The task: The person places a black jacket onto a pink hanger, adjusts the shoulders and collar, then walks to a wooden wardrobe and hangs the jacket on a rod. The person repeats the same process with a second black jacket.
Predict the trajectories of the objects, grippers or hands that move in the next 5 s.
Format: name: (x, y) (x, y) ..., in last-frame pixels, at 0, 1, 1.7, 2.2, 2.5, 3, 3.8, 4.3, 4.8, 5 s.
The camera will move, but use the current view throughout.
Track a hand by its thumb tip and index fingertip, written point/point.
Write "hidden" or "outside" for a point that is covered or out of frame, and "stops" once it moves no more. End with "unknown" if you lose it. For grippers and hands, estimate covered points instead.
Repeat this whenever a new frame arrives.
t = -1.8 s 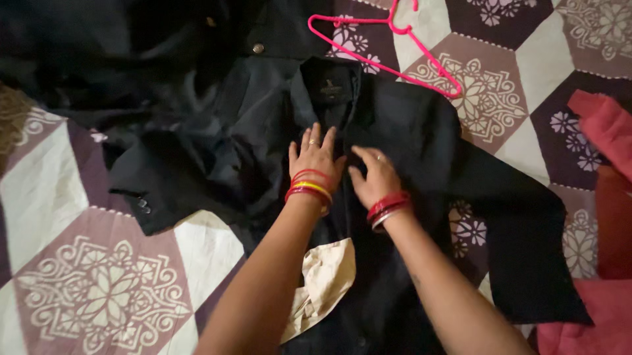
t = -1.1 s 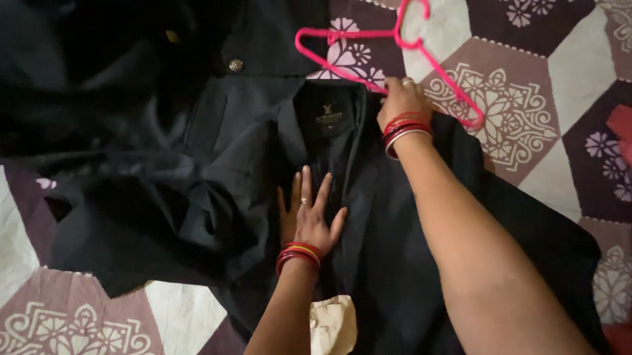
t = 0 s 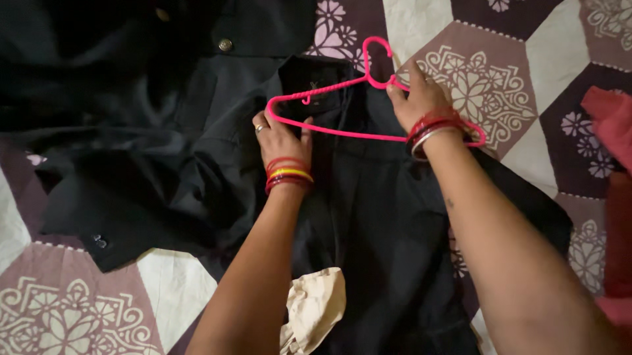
black jacket with collar label: (341, 202) (357, 238) outside hidden hidden hidden hidden hidden hidden hidden
hot pink plastic hanger: (373, 108) (377, 160) hidden hidden hidden hidden hidden hidden hidden hidden
left hand: (307, 124)/(273, 106) (335, 163)/(326, 147) unknown
right hand: (392, 90)/(412, 64) (393, 139)/(395, 132) outside unknown

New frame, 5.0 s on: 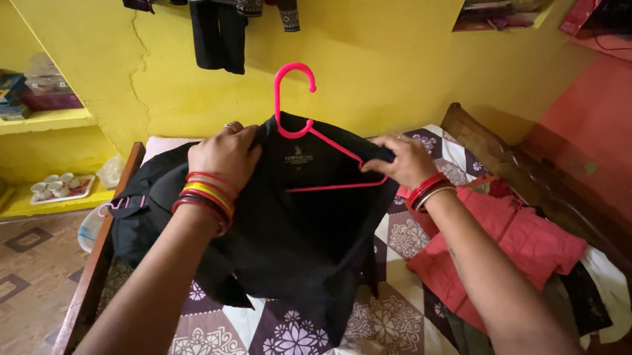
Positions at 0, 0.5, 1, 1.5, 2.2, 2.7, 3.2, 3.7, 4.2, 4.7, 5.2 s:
black jacket with collar label: (301, 227) (298, 222) (330, 231) (339, 215) (376, 207) (379, 205) (362, 194) (369, 197) (330, 221) (277, 267) (272, 285)
hot pink plastic hanger: (308, 156) (304, 143) (336, 141) (354, 149) (377, 134) (389, 128) (380, 121) (367, 127) (312, 158) (208, 212) (167, 275)
left hand: (260, 147)/(254, 133) (269, 143)/(261, 131) (310, 154)/(306, 138) (321, 145)/(317, 122) (329, 141)/(324, 131) (398, 74)/(397, 77) (385, 68)/(377, 66) (340, 156)/(326, 140) (304, 185)/(286, 184) (203, 244)/(192, 244) (157, 294)/(146, 296)
right hand: (364, 168)/(377, 142) (370, 141)/(377, 120) (327, 150)/(336, 124) (365, 167)/(376, 123) (409, 129)/(430, 102) (408, 120)/(412, 104) (404, 127)/(407, 110) (402, 107)/(406, 96) (329, 136)/(332, 125) (233, 206)/(231, 183) (196, 264)/(198, 245)

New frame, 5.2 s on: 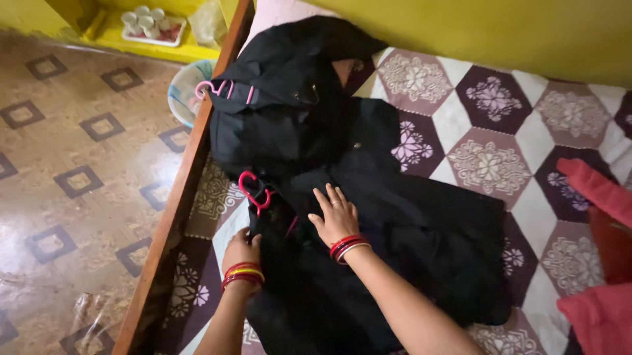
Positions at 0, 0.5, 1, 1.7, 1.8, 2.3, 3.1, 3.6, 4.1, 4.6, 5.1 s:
hot pink plastic hanger: (269, 205) (260, 231) stops
black jacket with metal buttons and chain brooch: (296, 108) (296, 108) (291, 111) (356, 124) (383, 123) (619, 330) outside outside outside outside outside
light pink plastic hanger: (223, 91) (223, 91) (236, 91) (401, 61) (451, 47) outside hidden outside outside outside outside
left hand: (259, 231)/(246, 225) (247, 151)/(224, 143) (248, 136)/(237, 130) (301, 137)/(320, 112) (313, 132)/(341, 101) (502, 234)/(557, 152) unknown
right hand: (311, 215)/(317, 189) (279, 195)/(286, 167) (284, 194)/(292, 170) (387, 113)/(417, 76) (419, 107)/(470, 64) outside outside outside outside outside outside

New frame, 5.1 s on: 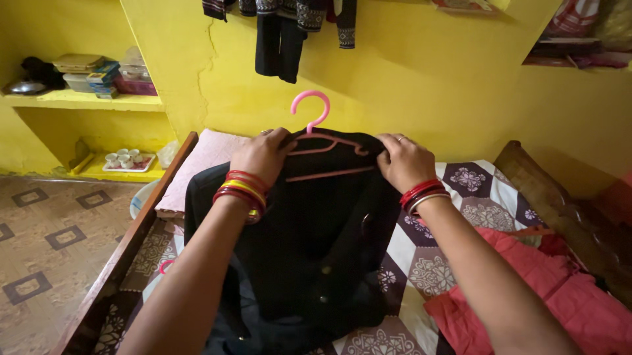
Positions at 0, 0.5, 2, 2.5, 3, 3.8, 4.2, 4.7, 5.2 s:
black jacket with metal buttons and chain brooch: (311, 232) (310, 225) (287, 228) (269, 237) (283, 242) (282, 225) (275, 233) (268, 211) (296, 226)
light pink plastic hanger: (321, 148) (315, 149) (312, 147) (323, 156) (328, 159) (346, 156) (344, 173) (352, 197) (366, 176)
left hand: (295, 143)/(283, 143) (286, 146)/(277, 143) (271, 141)/(262, 136) (274, 143)/(270, 139) (280, 151)/(279, 148) (265, 143)/(262, 141) (267, 141)/(263, 142) (328, 155)/(326, 146) (297, 172)/(294, 146)
right hand: (383, 153)/(380, 137) (391, 136)/(391, 127) (366, 166)/(366, 156) (325, 173)/(323, 138) (306, 142)/(292, 137) (340, 143)/(338, 136) (324, 162)/(329, 159) (316, 159)/(328, 144) (337, 167)/(317, 158)

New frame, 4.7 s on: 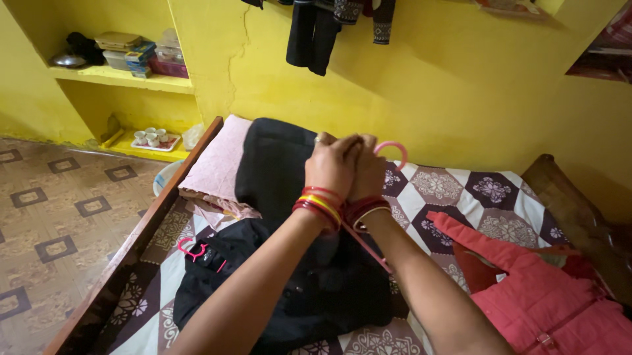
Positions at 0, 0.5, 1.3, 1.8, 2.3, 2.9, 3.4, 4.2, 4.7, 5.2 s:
black jacket with metal buttons and chain brooch: (291, 197) (317, 215) (291, 207) (298, 206) (294, 211) (289, 213) (303, 222) (302, 217) (302, 215) (315, 211)
light pink plastic hanger: (375, 192) (393, 172) (363, 155) (367, 152) (369, 160) (366, 162) (341, 173) (351, 175) (360, 180) (343, 142)
left hand: (357, 146)/(355, 138) (323, 161)/(323, 135) (293, 145)/(293, 130) (292, 140)/(293, 126) (289, 147)/(290, 131) (292, 151)/(292, 136) (270, 170)/(271, 154) (286, 154)/(284, 143) (296, 151)/(294, 142) (287, 144)/(282, 138)
right hand: (343, 151)/(357, 136) (363, 160)/(346, 149) (436, 156)/(447, 152) (344, 189)/(358, 180) (335, 201)/(339, 195) (331, 191)/(329, 189) (375, 172)/(375, 168) (402, 193)/(404, 166) (395, 205)/(395, 204) (381, 198)/(391, 190)

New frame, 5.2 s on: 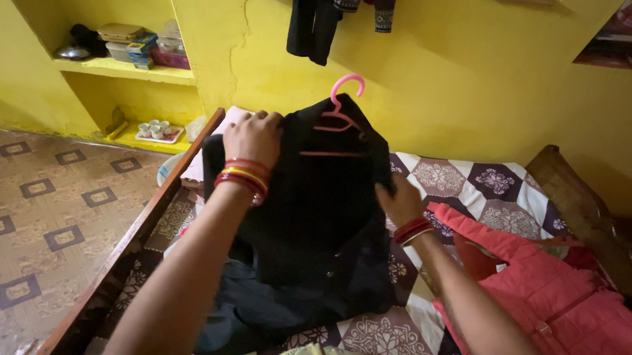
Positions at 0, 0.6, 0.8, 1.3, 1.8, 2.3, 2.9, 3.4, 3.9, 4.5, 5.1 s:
black jacket with metal buttons and chain brooch: (311, 197) (330, 206) (328, 206) (350, 204) (380, 211) (358, 177) (377, 202) (331, 191) (306, 174) (312, 182) (315, 198)
light pink plastic hanger: (338, 128) (351, 144) (359, 153) (382, 148) (395, 136) (387, 93) (384, 102) (350, 115) (344, 105) (342, 96) (341, 131)
left hand: (282, 130)/(277, 124) (302, 148)/(294, 139) (309, 152)/(303, 140) (286, 176)/(268, 122) (291, 201)/(287, 184) (337, 166)/(331, 153) (358, 162)/(357, 163) (357, 99)/(362, 89) (340, 69)/(352, 60) (338, 79)/(338, 71) (337, 99)/(339, 103)
right hand: (377, 185)/(387, 178) (376, 137)/(391, 113) (375, 118)/(397, 90) (368, 86)/(376, 101) (407, 75)/(407, 73) (424, 37)/(418, 34) (419, 23)/(415, 20) (371, 52)/(368, 42) (369, 46)/(369, 32) (357, 91)/(370, 87) (352, 133)/(367, 119)

